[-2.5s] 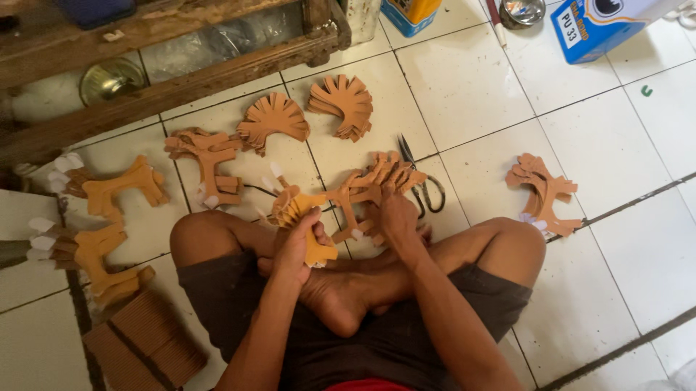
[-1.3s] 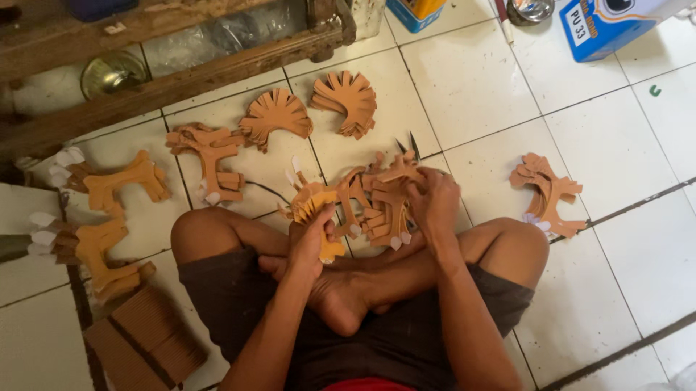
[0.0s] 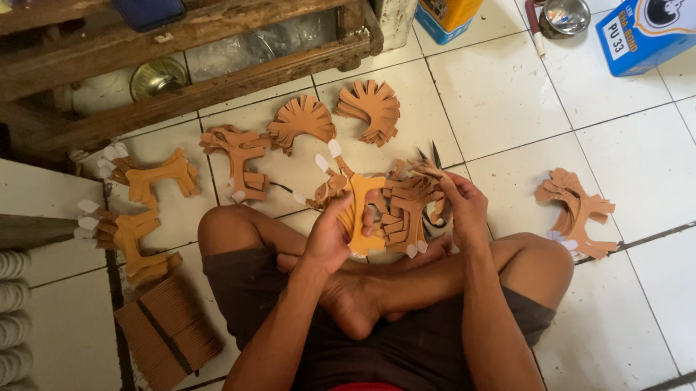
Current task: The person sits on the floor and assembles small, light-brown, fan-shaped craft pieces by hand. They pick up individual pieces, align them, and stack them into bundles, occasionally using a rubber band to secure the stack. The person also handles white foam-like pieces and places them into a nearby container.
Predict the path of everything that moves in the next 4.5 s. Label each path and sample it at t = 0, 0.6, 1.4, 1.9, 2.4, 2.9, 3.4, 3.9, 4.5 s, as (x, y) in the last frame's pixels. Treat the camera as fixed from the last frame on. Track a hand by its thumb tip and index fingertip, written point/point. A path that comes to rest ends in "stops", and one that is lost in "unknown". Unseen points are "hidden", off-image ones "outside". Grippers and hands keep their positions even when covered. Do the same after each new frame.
fanned stack of tan cutouts with white tabs: (350, 202) (384, 203) (382, 200) (361, 194) (308, 208) (319, 207) (323, 207) (369, 199) (371, 199)
single tan cutout piece: (431, 176) (394, 186) hidden hidden hidden hidden hidden hidden hidden
single tan cutout piece: hidden hidden hidden hidden hidden (419, 199) (442, 197) (372, 201) hidden
left hand: (347, 195)/(375, 195) (398, 209)/(395, 203) (391, 197)/(386, 179) (367, 195)/(371, 194) (324, 203)/(325, 200) (332, 201)/(337, 195) (340, 203)/(345, 200) (378, 211)/(381, 199) (377, 209)/(382, 199)
right hand: (444, 180)/(439, 177) (405, 203)/(415, 184) (414, 203)/(406, 186) (386, 205)/(382, 195) (403, 204)/(404, 197) (405, 214)/(419, 212) (439, 201)/(434, 208) (387, 218)/(385, 196) (389, 219)/(391, 202)

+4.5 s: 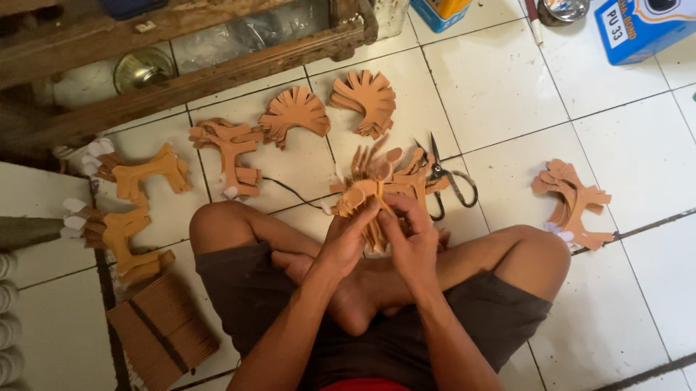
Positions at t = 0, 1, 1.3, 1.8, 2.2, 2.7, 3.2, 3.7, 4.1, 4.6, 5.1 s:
fanned stack of tan cutouts with white tabs: (368, 193) (522, 128) stops
loose bunch of tan cutouts: (413, 182) (413, 182) (413, 182) (389, 185) (395, 185) (396, 185) (385, 184) (370, 180) (387, 184) (382, 184) (497, 161)
yellow-tan branched cutout pieces: (359, 196) (359, 196) (359, 196) (348, 185) (357, 185) (355, 187) (352, 189) (345, 191) (346, 189) (348, 186) (358, 188)
left hand: (373, 204)/(378, 193) (336, 204)/(332, 196) (354, 211)/(345, 205) (371, 204)/(357, 205) (379, 204)/(364, 203) (374, 207)/(367, 209) (372, 209)/(362, 207) (370, 210)/(361, 209) (362, 202)/(362, 202) (363, 199)/(362, 192) (356, 185)/(357, 190)
right hand: (385, 214)/(387, 196) (513, 129)/(512, 140) (469, 169)/(474, 172) (389, 204)/(407, 192) (395, 204)/(419, 185) (398, 201)/(419, 183) (393, 205)/(410, 189) (375, 203)/(390, 190) (398, 197)/(399, 195) (376, 195)/(376, 191) (485, 177)/(480, 169)

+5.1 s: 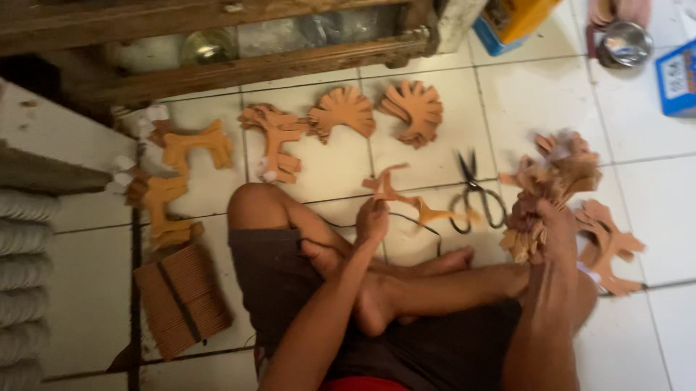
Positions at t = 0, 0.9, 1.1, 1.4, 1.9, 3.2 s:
loose bunch of tan cutouts: (546, 190) (406, 185) (446, 187) (460, 190) (432, 212) (523, 221)
yellow-tan branched cutout pieces: (391, 193) (377, 184) (391, 189) (393, 188) (398, 198) (377, 210)
left hand: (388, 190)/(386, 195) (389, 202)/(388, 206) (399, 217)/(401, 214) (392, 208)/(399, 207) (390, 216)/(405, 224) (373, 222)/(404, 219)
right hand: (519, 205)/(516, 196) (419, 203)/(422, 188) (451, 202)/(449, 200) (455, 196)/(446, 186) (426, 207)/(411, 205) (489, 221)/(501, 213)

